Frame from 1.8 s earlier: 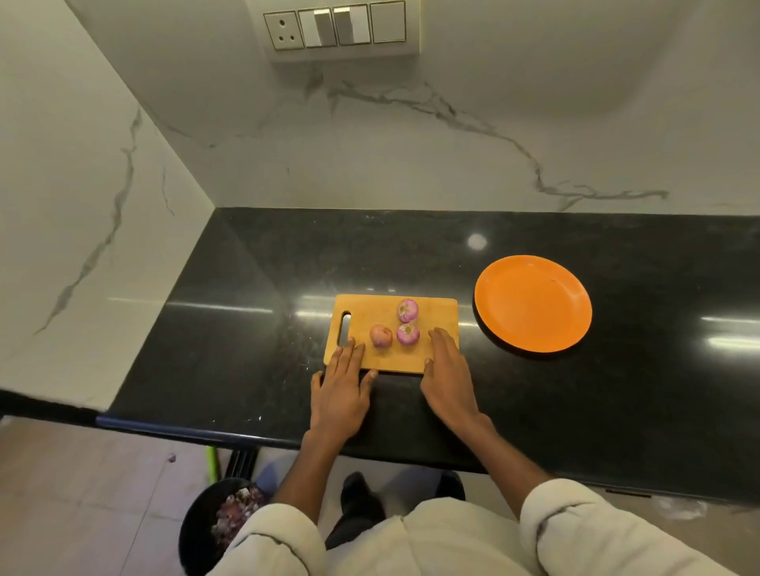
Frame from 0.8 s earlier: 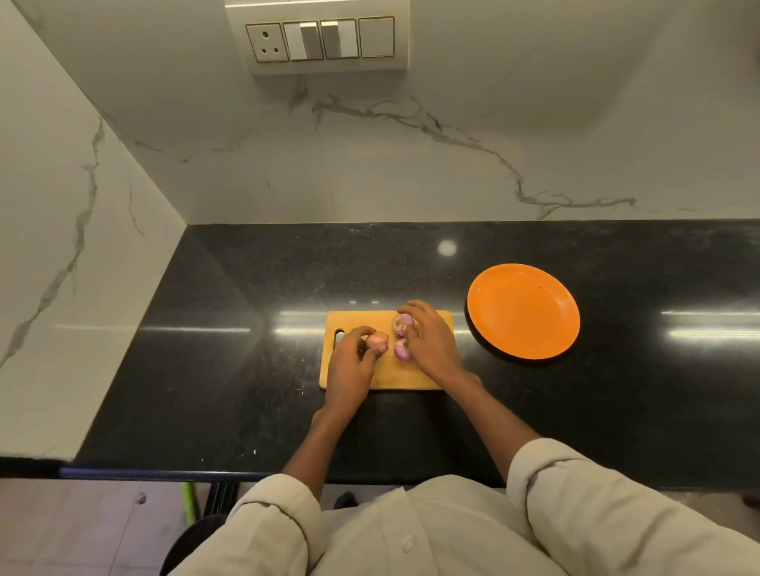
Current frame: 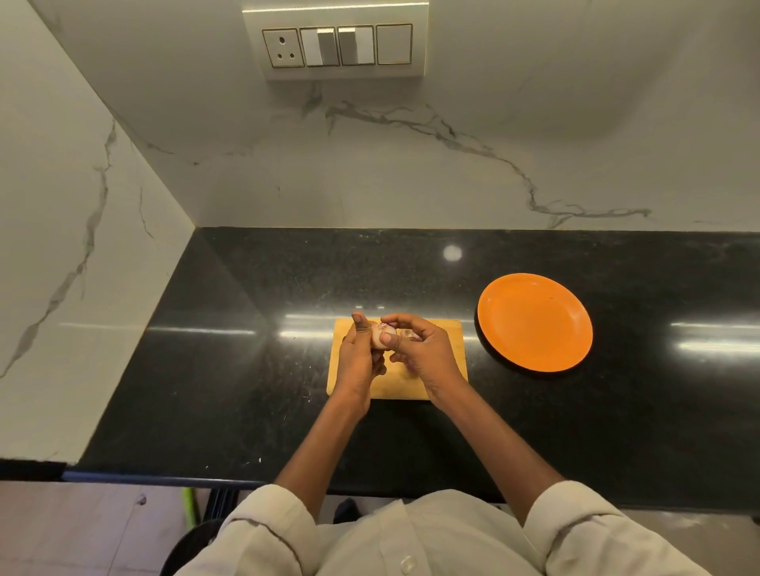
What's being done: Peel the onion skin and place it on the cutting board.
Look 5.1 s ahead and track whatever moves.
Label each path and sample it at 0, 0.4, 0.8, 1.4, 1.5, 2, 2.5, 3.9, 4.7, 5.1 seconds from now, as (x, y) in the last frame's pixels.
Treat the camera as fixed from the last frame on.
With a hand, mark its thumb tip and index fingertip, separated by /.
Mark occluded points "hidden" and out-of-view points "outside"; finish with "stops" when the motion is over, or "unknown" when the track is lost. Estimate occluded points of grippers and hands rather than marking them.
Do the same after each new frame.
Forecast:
small red onion: (382, 336) (381, 340) (374, 349) (370, 333) (373, 327) (385, 325) (379, 335) (372, 333) stops
left hand: (362, 313)/(387, 331) (361, 314)/(388, 332) (356, 309)/(381, 345) (350, 294)/(378, 326) (350, 292)/(381, 323) (365, 292)/(400, 321) (357, 306)/(394, 327) (353, 319)/(375, 323) (348, 314)/(364, 321) (350, 318)/(365, 321)
right hand: (383, 337)/(384, 322) (383, 331)/(383, 326) (380, 340)/(369, 337) (389, 315)/(380, 316) (384, 313)/(381, 306) (399, 312)/(390, 310) (394, 320)/(389, 315) (374, 330)/(371, 323) stops

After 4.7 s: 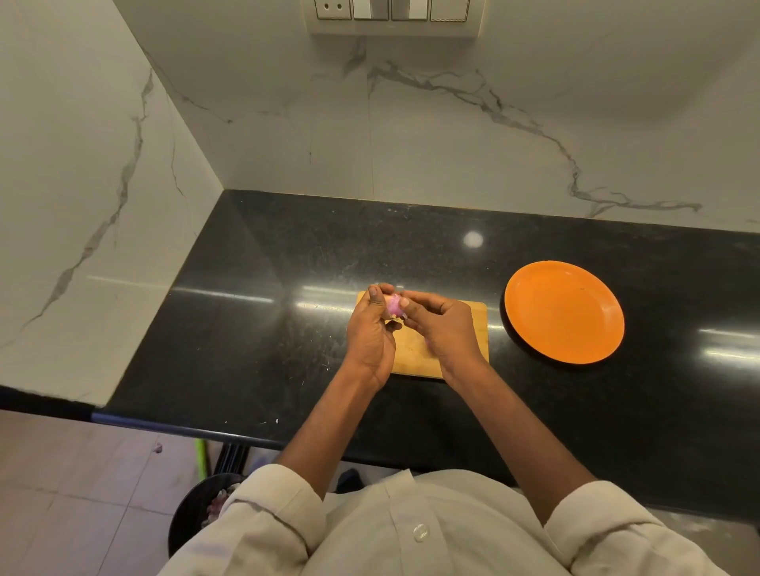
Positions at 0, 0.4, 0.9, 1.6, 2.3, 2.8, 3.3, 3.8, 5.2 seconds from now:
small red onion: (393, 306) (394, 307) (393, 303) (392, 308) (381, 324) (381, 321) (391, 319) (387, 319) (391, 300)
left hand: (377, 286)/(392, 294) (377, 290)/(392, 294) (379, 288)/(392, 290) (372, 284)/(391, 292) (361, 291)/(391, 316) (371, 289)/(384, 311) (387, 295)/(389, 310) (384, 292)/(386, 306) (373, 280)/(391, 289)
right hand: (405, 301)/(401, 294) (403, 301)/(403, 298) (399, 300)/(404, 302) (409, 308)/(406, 304) (403, 318)/(394, 320) (387, 312)/(387, 303) (392, 319)/(391, 316) (394, 313)/(388, 305) (391, 301)/(394, 286)

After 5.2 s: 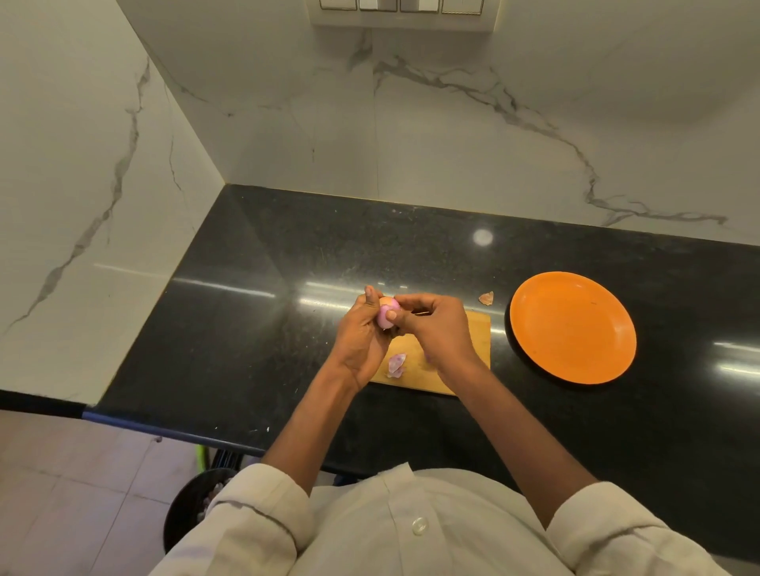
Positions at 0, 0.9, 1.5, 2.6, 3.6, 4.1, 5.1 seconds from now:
small red onion: (388, 312) (379, 311) (375, 325) (391, 315) (386, 311) (385, 309) (385, 302)
left hand: (371, 289)/(389, 300) (374, 308)/(387, 304) (374, 328)/(374, 314) (391, 317)/(390, 305) (393, 319)/(382, 302) (392, 319)/(381, 301) (390, 306)/(381, 294)
right hand: (389, 313)/(393, 298) (420, 326)/(413, 320) (386, 311)/(381, 298) (405, 306)/(397, 302) (399, 302)/(398, 305) (396, 301)/(397, 294) (399, 293)/(391, 283)

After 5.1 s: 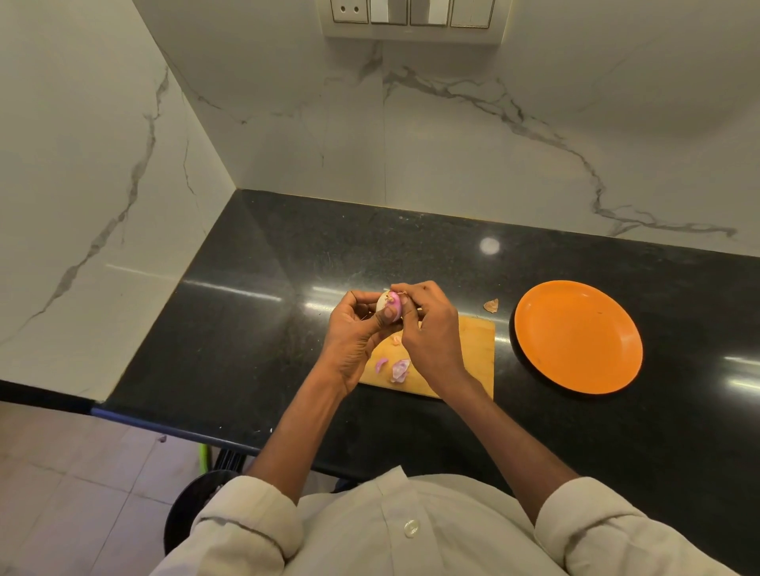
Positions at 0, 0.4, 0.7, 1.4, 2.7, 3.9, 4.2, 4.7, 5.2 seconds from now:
left hand: (394, 310)/(386, 298) (397, 317)/(388, 306) (389, 314)/(387, 303) (383, 315)/(391, 306) (397, 330)/(386, 312) (399, 324)/(381, 303) (401, 331)/(383, 307) (405, 330)/(387, 305) (396, 317)/(384, 297)
right hand: (404, 297)/(396, 287) (409, 308)/(401, 295) (406, 308)/(403, 296) (409, 325)/(406, 316) (395, 319)/(397, 317) (407, 302)/(403, 298) (396, 310)/(401, 306) (417, 313)/(410, 304) (399, 305)/(402, 292)

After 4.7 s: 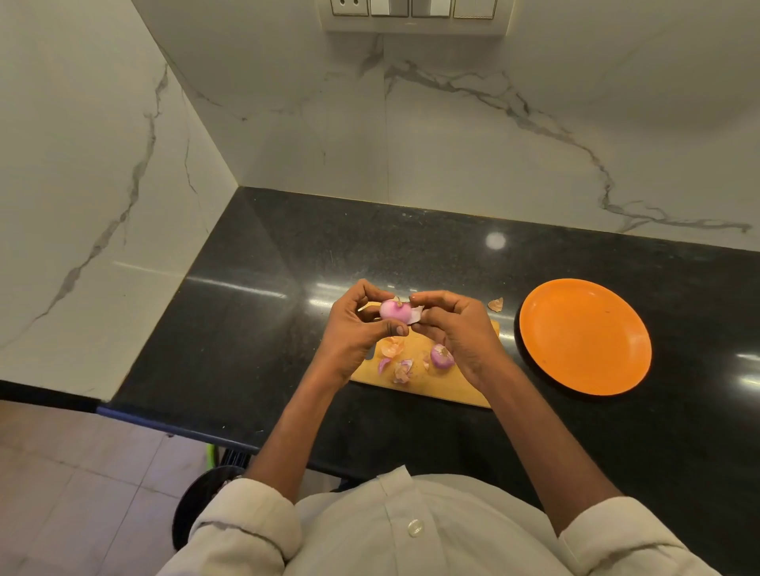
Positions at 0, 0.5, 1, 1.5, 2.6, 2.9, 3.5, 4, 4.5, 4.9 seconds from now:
left hand: (406, 332)/(388, 305) (398, 318)/(386, 297) (394, 316)/(391, 295) (386, 317)/(388, 291) (400, 315)/(393, 294) (393, 308)/(391, 285) (388, 304)/(388, 288) (379, 302)/(376, 296) (374, 298)/(375, 296) (386, 315)/(394, 309)
right hand: (419, 314)/(412, 305) (400, 306)/(404, 293) (417, 299)/(415, 291) (417, 323)/(404, 315) (404, 302)/(408, 301) (407, 293)/(408, 283) (418, 296)/(412, 293) (426, 310)/(422, 305) (422, 308)/(408, 301) (401, 316)/(391, 308)

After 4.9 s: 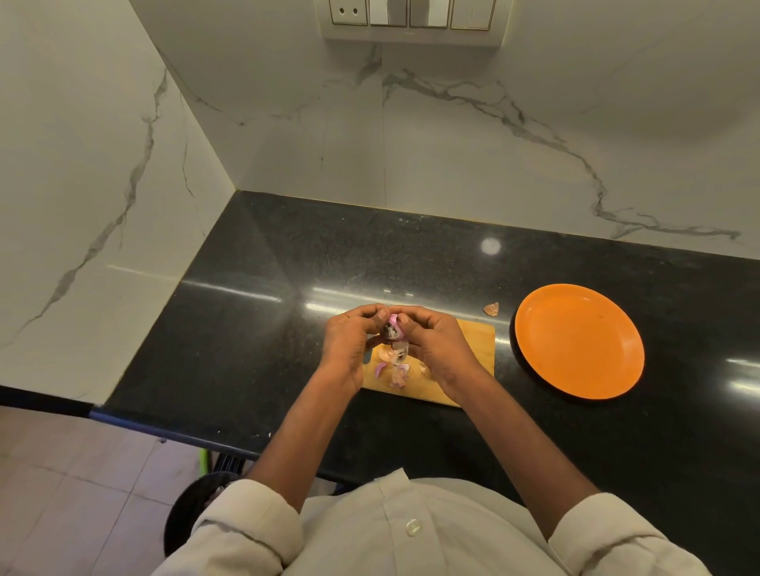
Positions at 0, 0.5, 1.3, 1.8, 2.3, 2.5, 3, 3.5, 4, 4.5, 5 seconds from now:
small red onion: (393, 324) (391, 323) (406, 317) (402, 316) (406, 308) (410, 314) (406, 322) (407, 321) stops
left hand: (384, 319)/(392, 314) (375, 311)/(380, 309) (400, 316)/(399, 309) (384, 306)/(393, 308) (395, 305)/(393, 296) (400, 314)/(398, 302) (395, 328)/(395, 321) (395, 322)/(396, 311) (389, 313)/(399, 309) (390, 316)/(391, 301) (389, 321)/(394, 313)
right hand: (399, 320)/(389, 312) (396, 321)/(389, 308) (413, 313)/(405, 304) (409, 316)/(403, 303) (414, 311)/(406, 296) (421, 306)/(405, 302) (416, 312)/(398, 310) (414, 314)/(400, 309) (412, 308)/(403, 302) (413, 314)/(404, 308) (414, 319)/(404, 313)

